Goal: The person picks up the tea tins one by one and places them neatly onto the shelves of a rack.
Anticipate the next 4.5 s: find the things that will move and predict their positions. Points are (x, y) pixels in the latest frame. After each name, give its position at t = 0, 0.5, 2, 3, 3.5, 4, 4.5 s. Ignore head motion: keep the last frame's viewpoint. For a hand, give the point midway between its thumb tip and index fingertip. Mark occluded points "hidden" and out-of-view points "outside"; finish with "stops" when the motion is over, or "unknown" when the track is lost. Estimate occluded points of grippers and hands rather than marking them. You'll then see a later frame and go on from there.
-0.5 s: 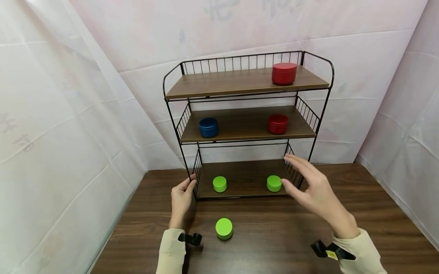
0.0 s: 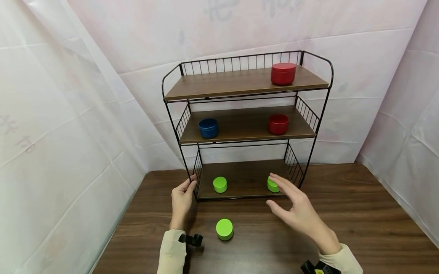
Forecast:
right hand: (264, 191) (247, 202) (221, 229) stops

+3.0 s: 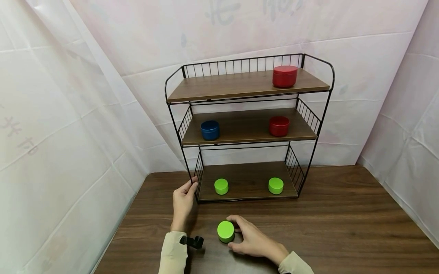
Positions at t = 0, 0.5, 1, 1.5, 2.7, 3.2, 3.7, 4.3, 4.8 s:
round green tea tin: (226, 231) (226, 231) (227, 231) (227, 231) (229, 231) (242, 218) (250, 201) (247, 190) (242, 180)
right hand: (221, 234) (220, 233) (220, 232) (219, 232) (221, 233) (234, 218) (242, 201) (240, 190) (235, 179)

